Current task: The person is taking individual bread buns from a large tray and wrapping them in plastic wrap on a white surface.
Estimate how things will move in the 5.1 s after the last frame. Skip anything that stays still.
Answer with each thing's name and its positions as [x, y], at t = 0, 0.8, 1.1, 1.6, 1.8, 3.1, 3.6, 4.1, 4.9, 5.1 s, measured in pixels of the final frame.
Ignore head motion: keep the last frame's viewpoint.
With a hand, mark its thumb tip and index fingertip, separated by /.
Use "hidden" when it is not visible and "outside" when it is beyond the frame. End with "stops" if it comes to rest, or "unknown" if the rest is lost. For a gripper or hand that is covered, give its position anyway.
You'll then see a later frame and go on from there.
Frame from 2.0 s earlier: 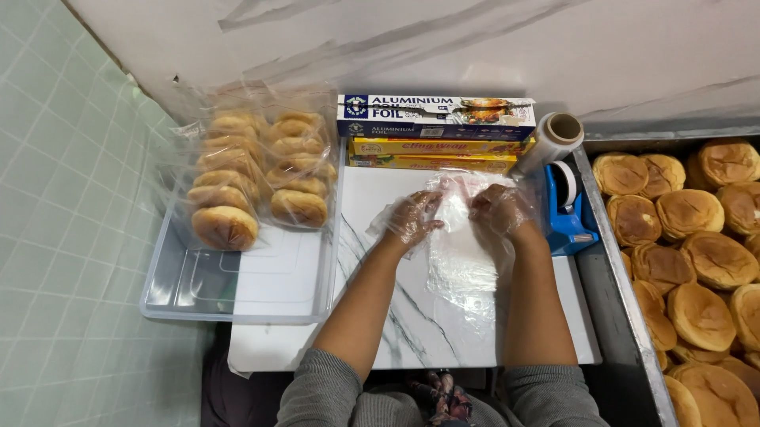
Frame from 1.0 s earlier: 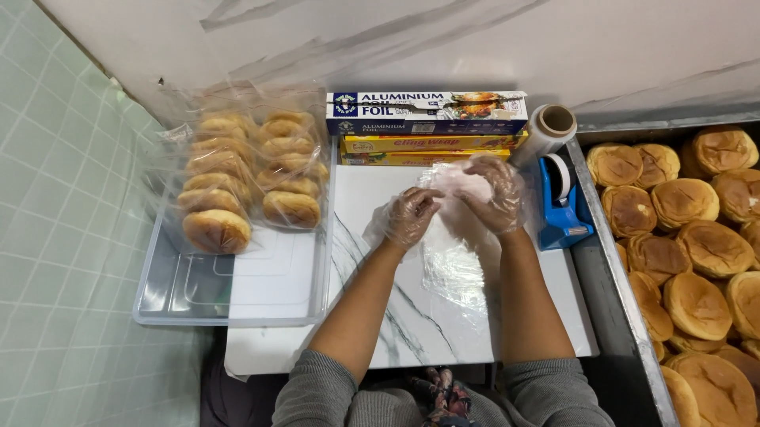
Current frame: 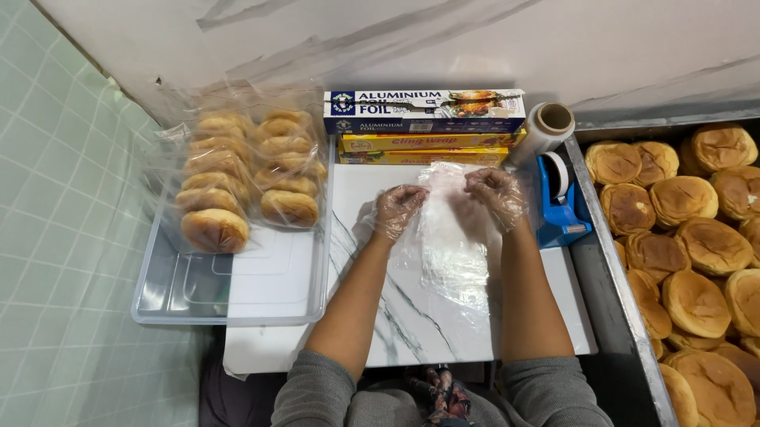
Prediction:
clear plastic bag: [446, 228] [444, 228] [443, 228] [432, 222] [431, 225] [428, 233] [448, 210] [460, 198] [463, 198] [463, 193]
left hand: [427, 191]/[424, 185] [423, 188]/[418, 186] [428, 194]/[421, 185] [412, 181]/[412, 182] [413, 183]/[413, 181] [404, 174]/[426, 176] [414, 177]/[427, 170] [413, 179]/[419, 172] [428, 202]/[423, 183] [432, 205]/[426, 177]
right hand: [467, 184]/[470, 171] [468, 186]/[475, 173] [476, 173]/[488, 164] [471, 177]/[470, 171] [437, 192]/[437, 184] [436, 211]/[437, 207] [466, 171]/[473, 175] [483, 177]/[473, 184] [450, 201]/[434, 172] [454, 202]/[451, 153]

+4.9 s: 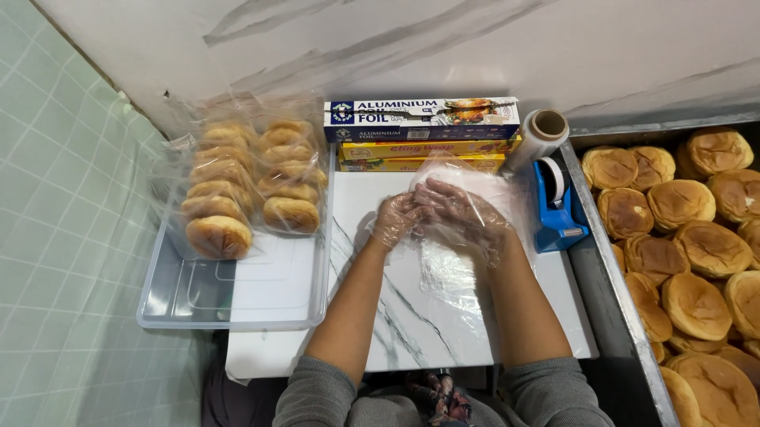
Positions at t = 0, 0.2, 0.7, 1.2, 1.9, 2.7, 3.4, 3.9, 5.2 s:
clear plastic bag: [461, 204] [461, 199] [459, 204] [465, 197] [453, 219] [457, 200] [459, 197] [458, 200] [442, 206]
left hand: [427, 209]/[422, 190] [431, 212]/[425, 184] [442, 218]/[435, 198] [434, 211]/[431, 190] [409, 186]/[434, 185] [398, 180]/[419, 174] [396, 184]/[420, 168] [400, 188]/[418, 171] [384, 202]/[402, 163]
right hand: [447, 207]/[431, 179] [451, 208]/[448, 161] [448, 202]/[437, 165] [473, 194]/[464, 148] [441, 206]/[412, 201] [451, 197]/[439, 162] [469, 187]/[433, 171] [451, 195]/[424, 175] [397, 217]/[400, 178]

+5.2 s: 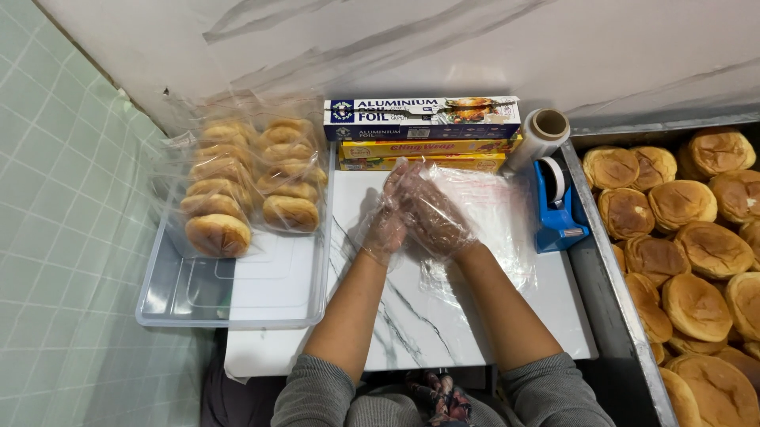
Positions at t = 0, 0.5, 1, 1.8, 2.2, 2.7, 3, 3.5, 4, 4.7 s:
clear plastic bag: [444, 206] [444, 209] [453, 199] [458, 199] [454, 206] [452, 208] [444, 216] [437, 219] [440, 214] [437, 211]
left hand: [386, 202]/[404, 162] [396, 198]/[412, 161] [418, 198]/[391, 160] [417, 192]/[416, 169] [417, 190]/[421, 183] [415, 191]/[420, 187] [393, 181]/[406, 177] [411, 180]/[422, 178] [415, 188]/[421, 185] [387, 181]/[400, 177]
right hand: [398, 217]/[402, 177] [406, 218]/[409, 186] [469, 197]/[463, 148] [456, 192]/[429, 168] [445, 201]/[417, 189] [441, 200]/[421, 177] [440, 209]/[421, 192] [437, 213]/[423, 199] [421, 218]/[414, 212] [448, 226]/[428, 206]

